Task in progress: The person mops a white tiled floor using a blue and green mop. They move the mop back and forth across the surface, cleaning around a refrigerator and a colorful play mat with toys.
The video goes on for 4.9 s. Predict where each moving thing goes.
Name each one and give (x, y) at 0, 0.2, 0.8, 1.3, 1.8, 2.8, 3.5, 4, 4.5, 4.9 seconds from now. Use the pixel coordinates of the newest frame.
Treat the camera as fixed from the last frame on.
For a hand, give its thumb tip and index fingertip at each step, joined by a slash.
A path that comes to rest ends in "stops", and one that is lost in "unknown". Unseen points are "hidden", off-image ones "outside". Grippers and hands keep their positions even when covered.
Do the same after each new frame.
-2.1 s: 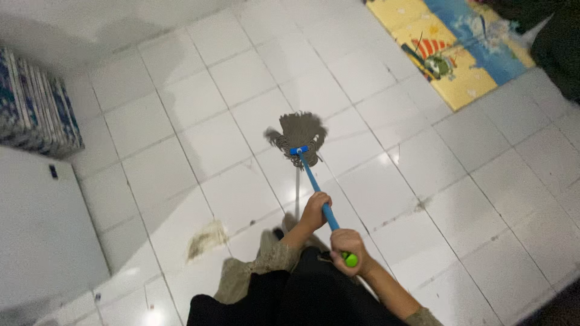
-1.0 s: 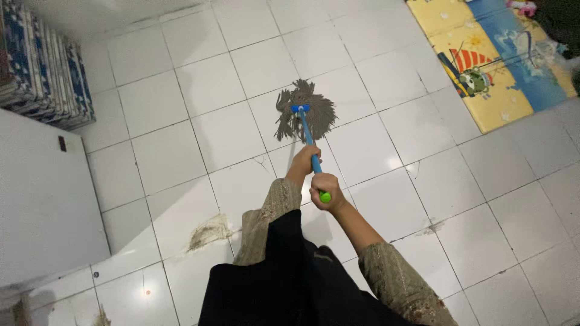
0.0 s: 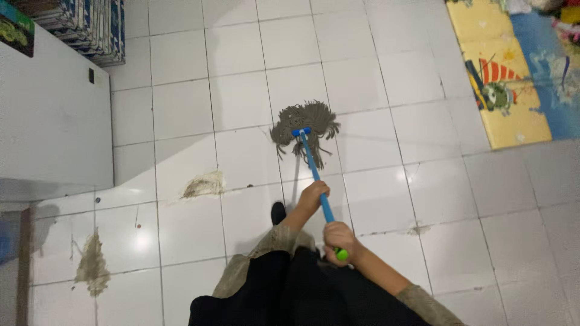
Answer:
string mop with blue and green handle: (307, 149) (302, 116) (302, 81) (320, 165) (304, 124) (308, 130) (278, 123) (232, 67) (262, 129) (240, 125)
left hand: (322, 196)/(325, 195) (308, 168)/(309, 168) (315, 109)/(312, 109) (338, 202)/(341, 200) (323, 159)/(325, 158) (340, 147)/(334, 153) (311, 155)/(306, 158) (249, 89)/(251, 95) (297, 159)/(299, 156) (281, 165)/(283, 164)
right hand: (328, 245)/(333, 247) (305, 211)/(311, 212) (306, 137)/(314, 137) (358, 254)/(366, 251) (331, 204)/(339, 203) (364, 184)/(373, 183) (325, 193)/(332, 190) (250, 115)/(257, 113) (325, 192)/(332, 186) (305, 210)/(314, 202)

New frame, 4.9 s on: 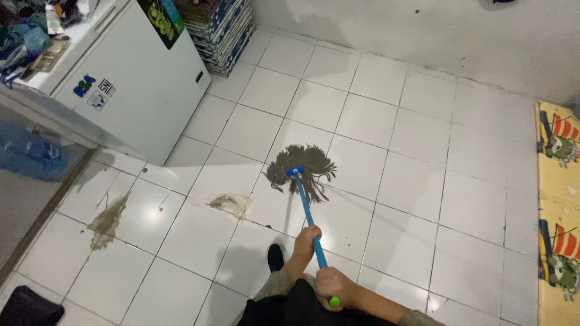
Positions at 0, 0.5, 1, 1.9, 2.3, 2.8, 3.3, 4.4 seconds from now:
string mop with blue and green handle: (300, 187) (276, 127) (274, 157) (257, 180) (220, 143) (230, 196) (231, 196) (211, 148)
left hand: (316, 236)/(319, 236) (288, 154)/(289, 156) (298, 181)/(288, 186) (295, 212)/(289, 220) (243, 155)/(238, 155) (271, 215)/(267, 226) (272, 232)/(266, 241) (237, 175)/(240, 170)
right hand: (319, 297)/(331, 295) (273, 180)/(280, 180) (276, 216)/(285, 214) (303, 257)/(310, 255) (223, 174)/(230, 175) (273, 272)/(280, 270) (270, 291)/(277, 291) (212, 221)/(220, 218)

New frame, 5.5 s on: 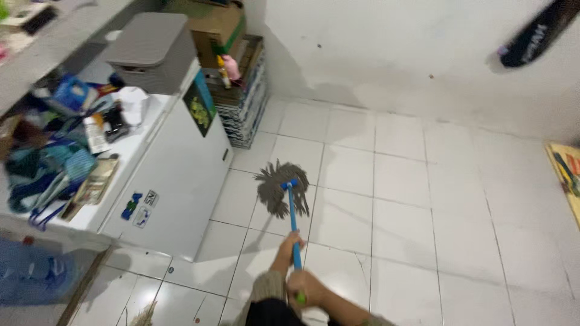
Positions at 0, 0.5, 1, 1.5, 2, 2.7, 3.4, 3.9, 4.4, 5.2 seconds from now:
string mop with blue and green handle: (291, 199) (290, 217) (318, 261) (308, 194) (308, 173) (323, 216) (339, 151) (340, 190) (340, 219) (356, 159)
left hand: (301, 230)/(302, 227) (302, 232)/(302, 241) (336, 292)/(325, 292) (317, 223)/(320, 223) (328, 204)/(326, 202) (321, 252)/(319, 254) (343, 174)/(345, 179) (351, 221)/(352, 218) (337, 261)/(339, 260) (366, 191)/(362, 189)
right hand: (291, 298)/(295, 295) (291, 283)/(296, 287) outside (314, 277)/(321, 278) (322, 220)/(328, 224) (299, 295)/(306, 296) (325, 200)/(332, 202) (345, 228)/(350, 232) (314, 296)/(319, 299) (347, 192)/(353, 197)

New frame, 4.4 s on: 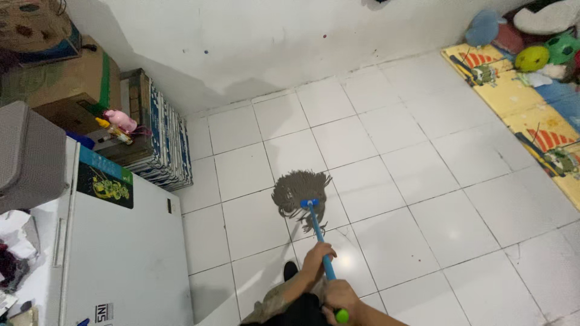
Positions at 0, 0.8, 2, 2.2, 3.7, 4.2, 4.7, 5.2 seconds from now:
string mop with blue and green handle: (314, 218) (302, 153) (342, 148) (350, 134) (377, 142) (382, 149) (358, 199) (384, 168)
left hand: (331, 256)/(332, 255) (325, 177)/(321, 177) (336, 187)/(339, 185) (349, 167)/(346, 168) (377, 167)/(376, 175) (385, 169)/(380, 177) (364, 228)/(357, 229) (389, 199)/(382, 198)
right hand: (326, 309)/(332, 308) (309, 192)/(317, 194) (306, 218)/(311, 217) (324, 187)/(328, 188) (350, 199)/(355, 200) (366, 180)/(375, 187) (339, 244)/(345, 252) (371, 205)/(376, 213)

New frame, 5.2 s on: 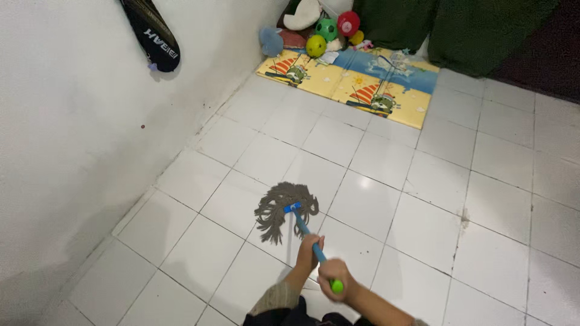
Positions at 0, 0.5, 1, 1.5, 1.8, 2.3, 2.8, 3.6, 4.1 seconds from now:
string mop with blue and green handle: (300, 221) (306, 206) (341, 267) (352, 214) (355, 186) (353, 226) (355, 238) (377, 167) (386, 224)
left hand: (323, 238)/(318, 243) (322, 211)/(318, 221) (354, 282)/(345, 291) (365, 245)/(357, 248) (370, 211)/(360, 214) (369, 244)/(361, 246) (357, 277)/(354, 276) (379, 190)/(381, 191) (382, 253)/(385, 252)
right hand: (320, 278)/(330, 282) (313, 231)/(320, 239) outside (343, 297)/(353, 300) (347, 239)/(356, 242) (359, 272)/(372, 281) (343, 321)/outside (360, 205)/(369, 213) (379, 263)/(388, 274)

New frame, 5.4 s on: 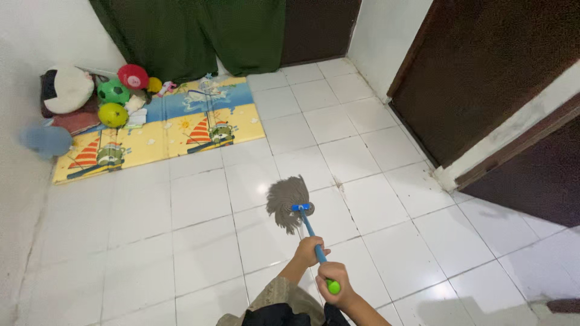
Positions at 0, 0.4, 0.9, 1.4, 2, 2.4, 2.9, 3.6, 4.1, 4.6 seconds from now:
string mop with blue and green handle: (306, 222) (329, 287) (330, 269) (317, 196) (329, 266) (332, 288) (305, 195) (344, 266) (362, 279) (328, 197)
left hand: (329, 253)/(320, 251) (339, 314)/(337, 314) (341, 295)/(340, 297) (327, 226)/(327, 226) (351, 303)/(354, 302) outside/(352, 325) (318, 231)/(319, 231) (358, 289)/(361, 287) (377, 307)/(378, 306) (337, 241)/(338, 238)
right hand: (318, 280)/(326, 285) outside outside (325, 258)/(330, 259) outside outside (326, 269)/(330, 268) outside outside (345, 284)/(351, 284)

